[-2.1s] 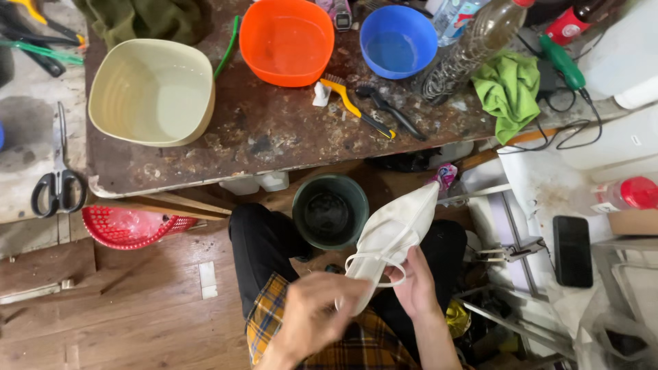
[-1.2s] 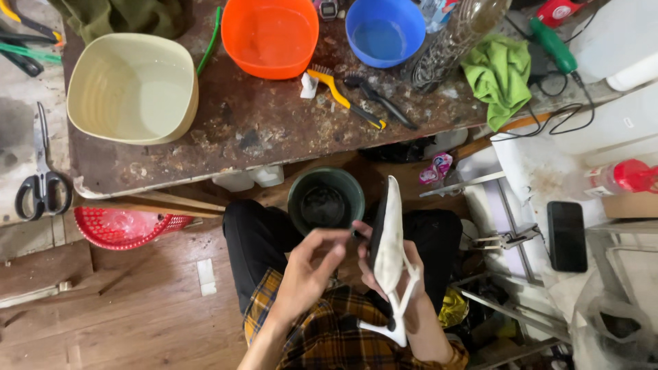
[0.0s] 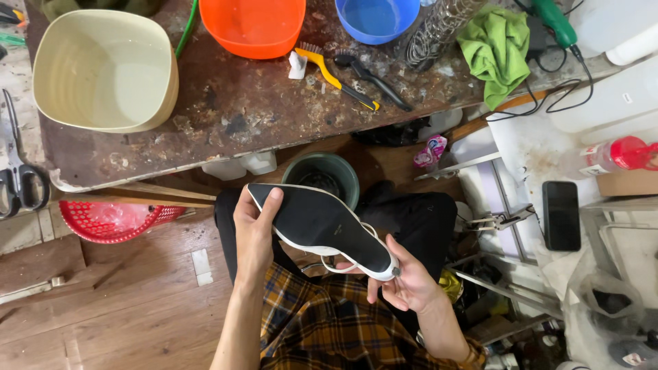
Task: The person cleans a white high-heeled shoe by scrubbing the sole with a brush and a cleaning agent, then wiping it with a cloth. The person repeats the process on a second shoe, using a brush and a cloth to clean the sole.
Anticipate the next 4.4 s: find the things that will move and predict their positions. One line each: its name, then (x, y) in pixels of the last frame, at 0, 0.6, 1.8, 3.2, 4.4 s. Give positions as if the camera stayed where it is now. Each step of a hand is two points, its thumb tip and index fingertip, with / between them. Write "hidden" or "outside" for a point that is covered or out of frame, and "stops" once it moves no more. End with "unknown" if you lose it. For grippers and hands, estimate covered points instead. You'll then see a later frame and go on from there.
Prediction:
white high-heeled shoe: (323, 230) (298, 227) (327, 232) (282, 233) (331, 257)
yellow-handled brush: (335, 80) (335, 80) (335, 80) (357, 155) (360, 213)
left hand: (277, 190)/(270, 203) (241, 202)/(239, 200) (333, 245)/(338, 237) (290, 250)/(290, 240) (326, 267)/(331, 260)
right hand: (389, 236)/(345, 267) (378, 249)/(360, 233) (332, 240)/(340, 234) (375, 160)/(362, 154) (361, 216)/(356, 210)

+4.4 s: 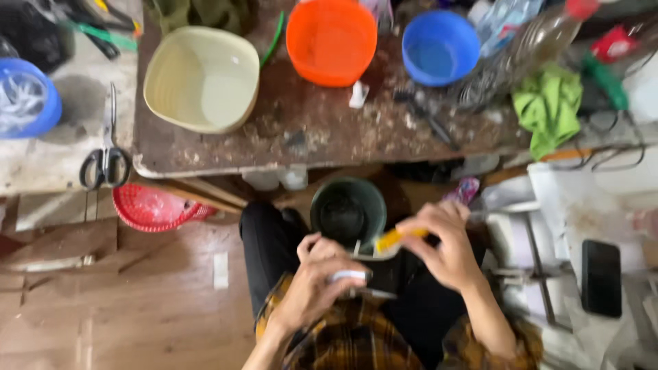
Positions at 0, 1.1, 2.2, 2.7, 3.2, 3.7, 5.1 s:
white high-heeled shoe: (368, 272) (364, 265) (355, 257) (363, 275) (365, 274) (365, 265) (340, 250)
yellow-handled brush: (403, 235) (392, 267) (404, 264) (398, 265) (395, 271) (397, 278) (385, 115)
left hand: (362, 281)/(367, 275) (363, 286)/(365, 276) (365, 286)/(367, 275) (354, 284)/(358, 276) (352, 286)/(357, 280) (355, 282)/(363, 274) (350, 259)/(351, 250)
right hand: (403, 238)/(398, 232) (401, 258)/(399, 262) (413, 252)/(412, 260) (408, 251)/(407, 261) (405, 259)/(402, 262) (405, 276)/(397, 267) (381, 120)/(386, 115)

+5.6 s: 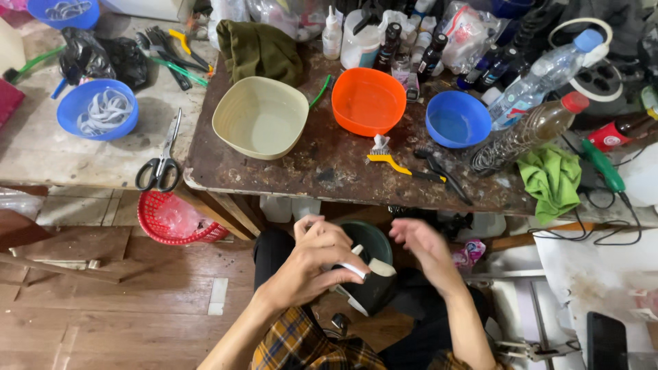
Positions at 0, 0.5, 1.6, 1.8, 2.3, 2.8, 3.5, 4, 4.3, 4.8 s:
white high-heeled shoe: (365, 282) (390, 311) (443, 297) (436, 299) (431, 303) (434, 308) (436, 303) (419, 280) (424, 277) (378, 286)
left hand: (362, 282)/(367, 274) (396, 296)/(405, 289) (399, 285)/(389, 280) (391, 285)/(375, 267) (380, 295)/(371, 281) (380, 296)/(367, 287) (387, 312)/(379, 298) (409, 291)/(400, 242) (410, 281)/(400, 247) (348, 250)/(390, 248)
right hand: (406, 234)/(393, 223) (440, 346)/(365, 318) (414, 316)/(477, 274) (408, 313)/(481, 279) (425, 306)/(490, 288) (414, 303)/(468, 280) (421, 288)/(483, 281) (420, 352)/(413, 275) (392, 322)/(402, 274) (408, 317)/(418, 278)

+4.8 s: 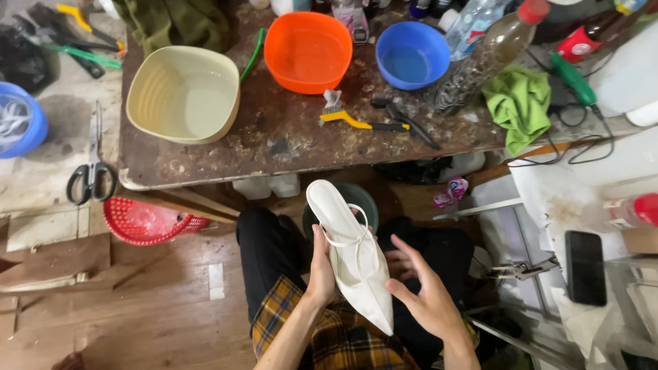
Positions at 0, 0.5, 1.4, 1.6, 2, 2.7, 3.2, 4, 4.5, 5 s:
white high-heeled shoe: (352, 255) (345, 238) (344, 240) (331, 244) (334, 251) (335, 261) (335, 254) (326, 261) (324, 261) (314, 252)
small white sponge piece: (332, 100) (332, 100) (332, 100) (332, 100) (332, 100) (332, 100) (332, 100) (332, 100) (331, 94) (343, 85)
left hand: (315, 224)/(359, 214) (318, 224)/(326, 204) (331, 233)/(340, 223) (313, 241)/(330, 227) (317, 244)/(342, 243) (304, 228)/(329, 234) (305, 226)/(329, 231) (305, 236)/(320, 238) (314, 249)/(325, 243) (304, 240)/(314, 230)
right hand: (385, 280)/(393, 238) (385, 272)/(385, 232) (382, 268)/(388, 225) (406, 229)/(409, 201) (346, 269)/(334, 223) (390, 278)/(367, 243) (363, 289)/(344, 247) (409, 183)/(412, 159) (322, 94)/(341, 99) (346, 87)/(347, 81)

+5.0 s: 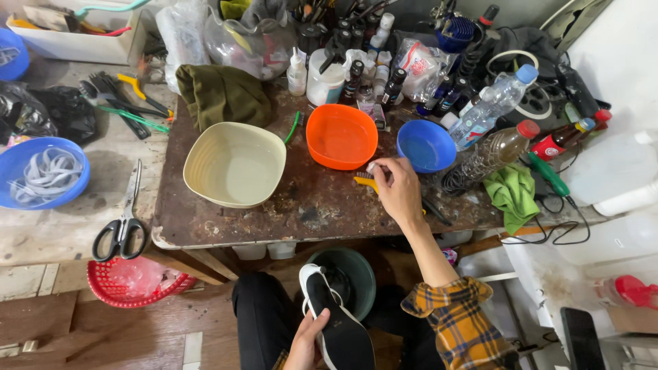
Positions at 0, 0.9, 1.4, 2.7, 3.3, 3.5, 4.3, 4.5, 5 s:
white high-heeled shoe: (335, 323) (344, 321) (342, 319) (333, 302) (351, 306) (350, 304) (349, 300) stops
small white sponge piece: (372, 168) (362, 174) (423, 142) (415, 248) (379, 313) (379, 309) (373, 317) (378, 308) (377, 335)
left hand: (327, 309)/(334, 298) (340, 313)/(346, 299) (339, 310)/(345, 298) (314, 294)/(320, 275) (338, 301)/(347, 300) (335, 300)/(344, 303) (340, 300)/(349, 296) (341, 300)/(349, 297) (342, 300)/(346, 286)
right hand: (375, 169)/(375, 165) (366, 178)/(365, 169) (422, 142)/(424, 139) (416, 254)/(418, 236) (383, 310)/(384, 306) (384, 310)/(383, 302) (375, 319)/(374, 317) (382, 310)/(381, 310) (383, 335)/(383, 335)

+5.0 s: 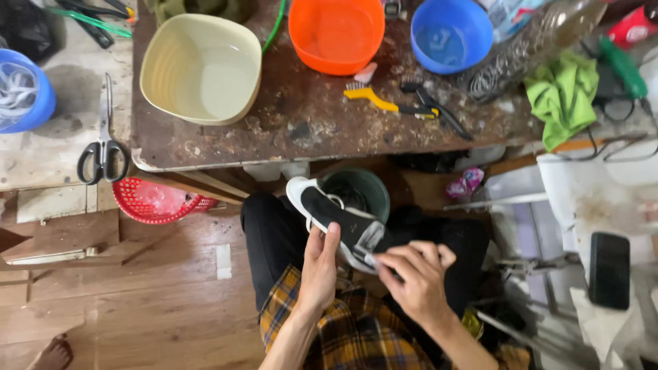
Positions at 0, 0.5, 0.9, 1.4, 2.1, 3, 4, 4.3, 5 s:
white high-heeled shoe: (341, 224) (342, 226) (344, 226) (343, 225) (342, 226) (342, 226) (330, 224) (324, 225) (337, 228)
small white sponge piece: (370, 260) (378, 237) (381, 232) (371, 264) (374, 271) (391, 260) (402, 242) (403, 248) (382, 257)
left hand: (332, 226)/(340, 211) (335, 229)/(344, 214) (337, 230)/(345, 214) (331, 226)/(342, 215) (326, 224)/(338, 212) (322, 223)/(334, 216) (309, 229)/(316, 212) (300, 231)/(307, 219) (314, 231)/(323, 222)
right hand: (376, 260)/(377, 260) (382, 241)/(383, 242) (383, 233)/(388, 229) (375, 263)/(373, 259) (377, 272)/(380, 272) (399, 264)/(397, 263) (405, 242)/(408, 246) (409, 248)/(411, 252) (388, 256)/(388, 256)

